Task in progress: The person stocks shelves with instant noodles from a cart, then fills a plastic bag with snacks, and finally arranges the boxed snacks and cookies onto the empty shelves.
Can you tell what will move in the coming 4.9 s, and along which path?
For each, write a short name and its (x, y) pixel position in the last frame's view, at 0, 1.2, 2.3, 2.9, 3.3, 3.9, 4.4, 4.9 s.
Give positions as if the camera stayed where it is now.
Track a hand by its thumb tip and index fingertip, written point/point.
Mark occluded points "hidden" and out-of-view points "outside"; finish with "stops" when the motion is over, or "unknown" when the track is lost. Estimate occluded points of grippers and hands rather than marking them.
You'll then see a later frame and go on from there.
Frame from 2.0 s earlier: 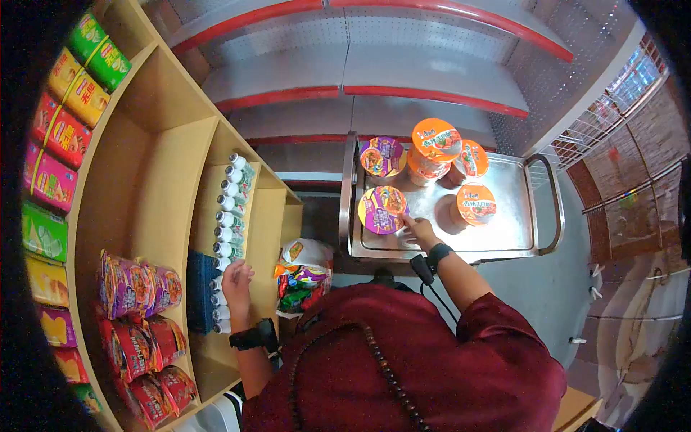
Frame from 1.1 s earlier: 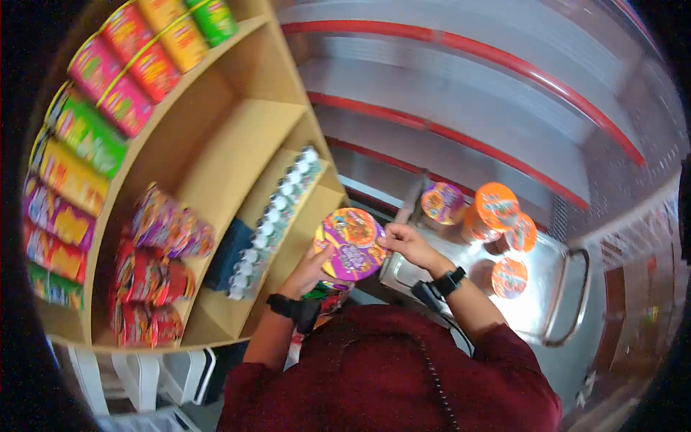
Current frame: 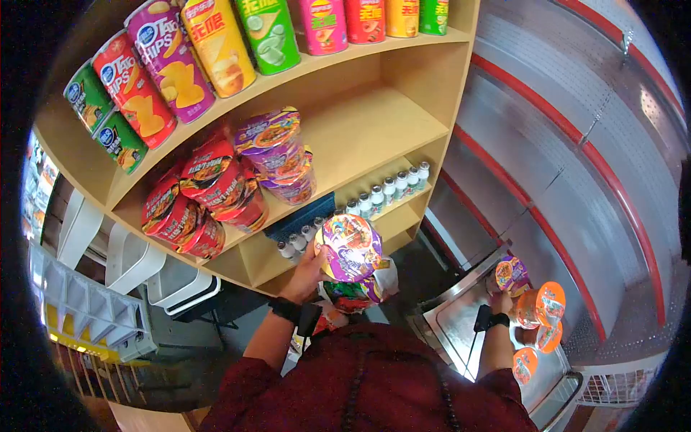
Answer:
purple instant noodle cup: (349, 247) (326, 247) (309, 240) (334, 223) (363, 172) (335, 111) stops
purple instant noodle cup: (509, 275) (447, 197) (338, 145) (342, 158) stops
left hand: (325, 247)/(326, 234) (298, 239)/(300, 221) (285, 236)/(283, 224) (307, 210)/(309, 198) (301, 197)/(317, 197) (283, 221)/(298, 222) (279, 225)/(294, 227) (278, 227)/(293, 229)
right hand: (498, 285)/(501, 285) (462, 219)/(456, 220) (360, 134)/(366, 151) (346, 191)/(356, 197) (379, 141)/(380, 149) (357, 87)/(359, 97) (359, 91)/(363, 103) (361, 94)/(362, 114)

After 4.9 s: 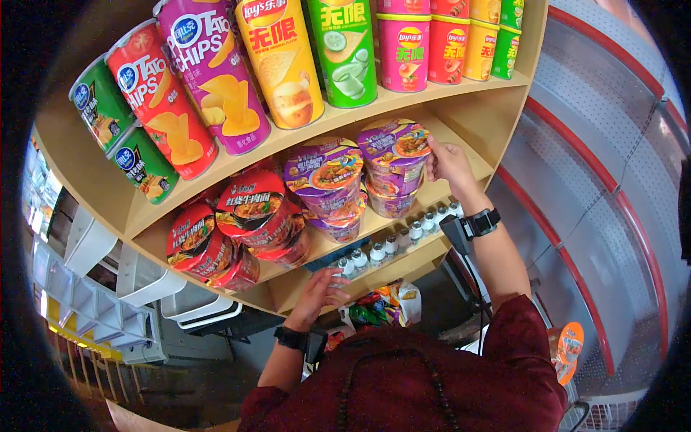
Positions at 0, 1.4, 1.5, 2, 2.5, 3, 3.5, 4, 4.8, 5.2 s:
orange instant noodle cup: (569, 342) (569, 342) (569, 342) (569, 340) (588, 283) (457, 166) (437, 162) stops
left hand: (327, 272)/(341, 272) (373, 289)/(379, 291) (400, 287)/(404, 291) (497, 307)/(496, 307) (494, 311)/(494, 310) (406, 279)/(407, 277) (396, 264)/(398, 266) (467, 276)/(467, 277) (492, 302)/(490, 303) (502, 312)/(500, 313)
right hand: (430, 138)/(430, 160) (490, 306)/(484, 316) (513, 340)/(505, 345) (565, 355)/(556, 359) (590, 307)/(584, 307) (484, 174)/(480, 181) (461, 173)/(452, 188) (537, 338)/(528, 342) (528, 420)/(518, 416) (543, 409)/(536, 412)

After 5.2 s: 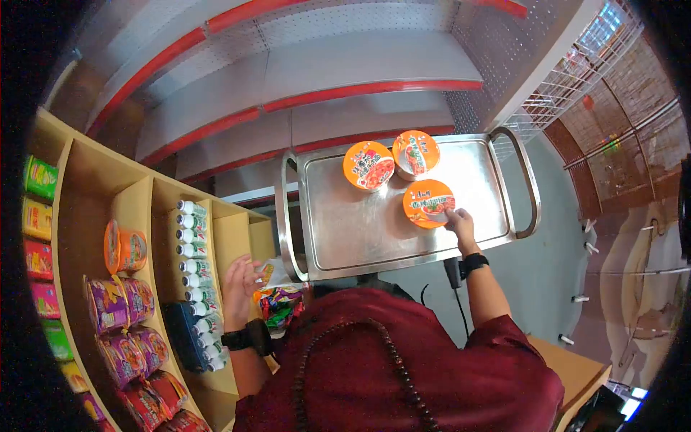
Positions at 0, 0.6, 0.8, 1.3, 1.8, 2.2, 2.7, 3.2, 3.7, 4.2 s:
orange instant noodle cup: (429, 204) (257, 168) (171, 180) (116, 194) (119, 197) (125, 202) stops
orange instant noodle cup: (368, 165) (368, 165) (368, 165) (368, 165) (368, 165) (368, 165) (368, 165) (360, 167) (175, 177) (91, 190)
left hand: (240, 261)/(249, 255) (216, 280)/(223, 272) (200, 297)/(206, 292) (177, 312)/(183, 306) (178, 305)/(184, 299) (183, 299)/(190, 293) (201, 267)/(208, 262) (212, 272)/(217, 265) (199, 284)/(205, 277) (184, 302)/(189, 296)
right hand: (448, 207)/(448, 214) (283, 153)/(284, 158) (186, 162)/(189, 168) (121, 179)/(126, 182) (121, 181)/(128, 183) (144, 178)/(153, 191) (362, 176)/(361, 192) (369, 171)/(367, 177) (180, 166)/(183, 175) (83, 188)/(89, 196)

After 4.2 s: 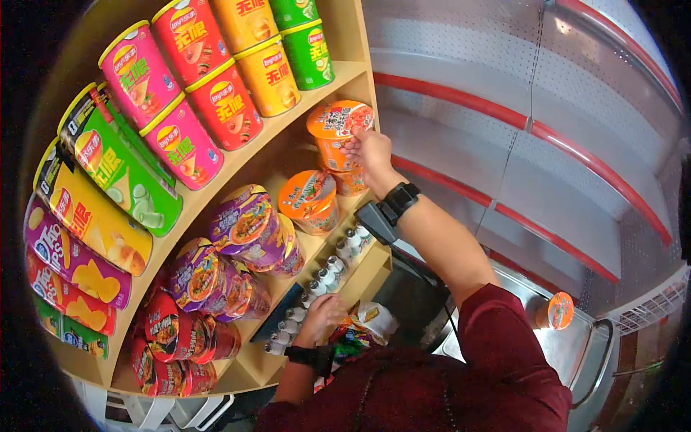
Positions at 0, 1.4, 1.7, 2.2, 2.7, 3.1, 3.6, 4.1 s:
orange instant noodle cup: (557, 311) (555, 308) (553, 268) (369, 231) (305, 175) (293, 173) stops
left hand: (333, 298)/(338, 296) (402, 298)/(403, 296) (397, 298)/(400, 296) (354, 268)/(352, 251) (307, 206)/(281, 195) (313, 202)/(277, 194) (330, 233)/(292, 219) (346, 282)/(334, 269)
right hand: (352, 126)/(351, 138) (547, 315)/(544, 319) (559, 284)/(553, 287) (409, 229)/(411, 237) (331, 152)/(337, 159) (313, 183)/(324, 158) (356, 160)/(362, 159) (372, 170)/(372, 167)

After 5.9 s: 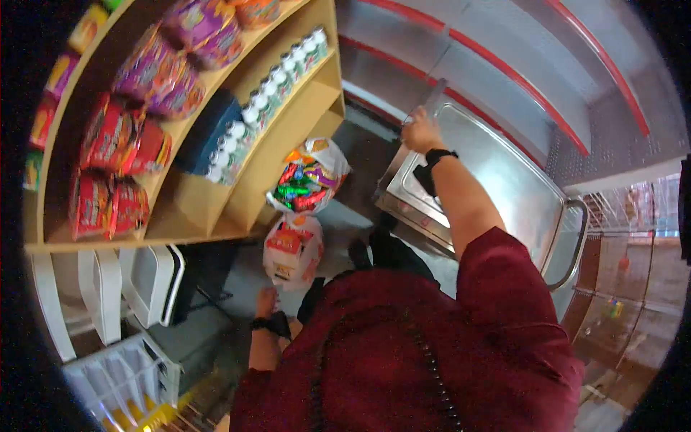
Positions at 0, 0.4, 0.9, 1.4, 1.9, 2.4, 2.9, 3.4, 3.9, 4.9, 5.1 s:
white plastic bag of boxed snacks: (293, 251) (293, 251) (293, 251) (293, 251) (293, 251) (293, 251) (293, 251) (293, 251) (285, 245) (292, 248) (317, 235)
left hand: (274, 289)/(277, 289) (299, 317)/(300, 319) (288, 291)/(287, 289) (302, 310)/(302, 302) (295, 308)/(300, 308) (295, 307)/(296, 311) (305, 318)/(304, 318) (281, 294)/(274, 297) (282, 287)/(283, 286) (239, 263)/(240, 274) (241, 240)/(244, 251)
right hand: (405, 130)/(408, 127) (413, 122)/(408, 117) (423, 109)/(412, 104) (426, 107)/(415, 100) (426, 107)/(415, 99) (424, 108)/(412, 100) (395, 107)/(393, 96) (301, 234)/(298, 223) (296, 235)/(297, 227) (338, 255)/(353, 258) (380, 265)/(393, 276)

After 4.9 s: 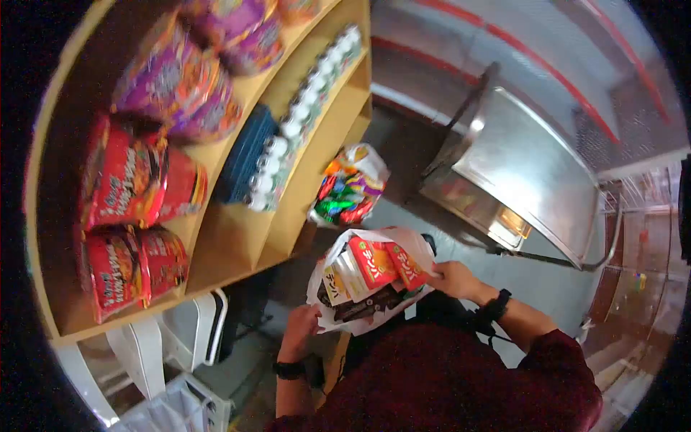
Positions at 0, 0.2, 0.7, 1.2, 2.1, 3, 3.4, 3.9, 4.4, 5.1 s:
white plastic bag of boxed snacks: (370, 276) (414, 265) (632, 266) (641, 174) (580, 132) (558, 140) stops
stainless steel cart: (526, 175) (526, 175) (526, 175) (526, 175) (526, 175) (541, 191) (537, 188) (552, 186) (563, 179) (563, 179)
left hand: (315, 305)/(316, 316) (335, 289)/(337, 299) unknown
right hand: (426, 278)/(440, 277) (488, 287)/(497, 293) unknown

